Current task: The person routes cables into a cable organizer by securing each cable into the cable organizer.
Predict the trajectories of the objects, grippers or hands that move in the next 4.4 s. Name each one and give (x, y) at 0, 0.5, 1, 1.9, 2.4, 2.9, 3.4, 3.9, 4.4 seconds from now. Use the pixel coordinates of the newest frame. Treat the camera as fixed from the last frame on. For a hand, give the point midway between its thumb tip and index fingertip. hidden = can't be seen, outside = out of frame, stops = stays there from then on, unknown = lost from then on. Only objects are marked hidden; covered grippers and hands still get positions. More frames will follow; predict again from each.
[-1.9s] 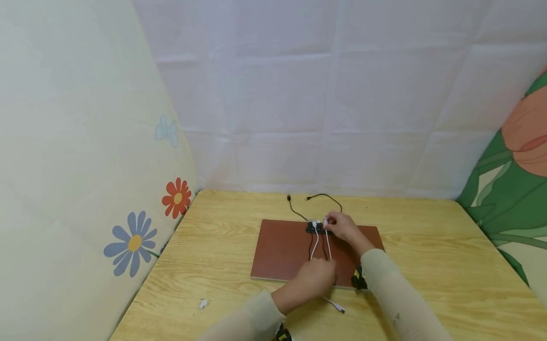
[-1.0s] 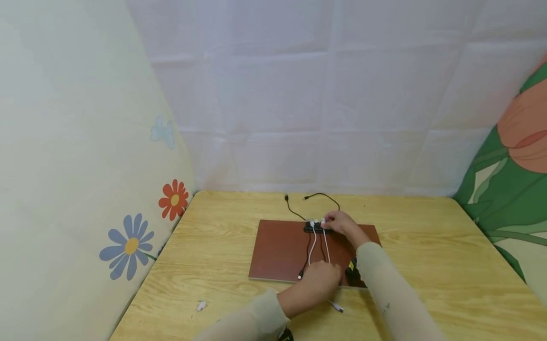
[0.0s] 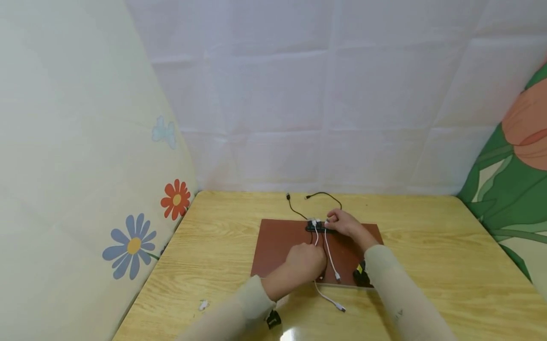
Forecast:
black USB cable: (341, 207) (341, 207) (341, 207) (341, 207) (340, 213) (336, 213) (334, 215) (319, 217) hidden
left hand: (321, 266) (305, 234) (302, 219) (300, 218) (300, 219) (292, 218) (290, 213) (290, 187) unknown
right hand: (330, 221) (339, 226) (344, 232) (343, 237) unknown

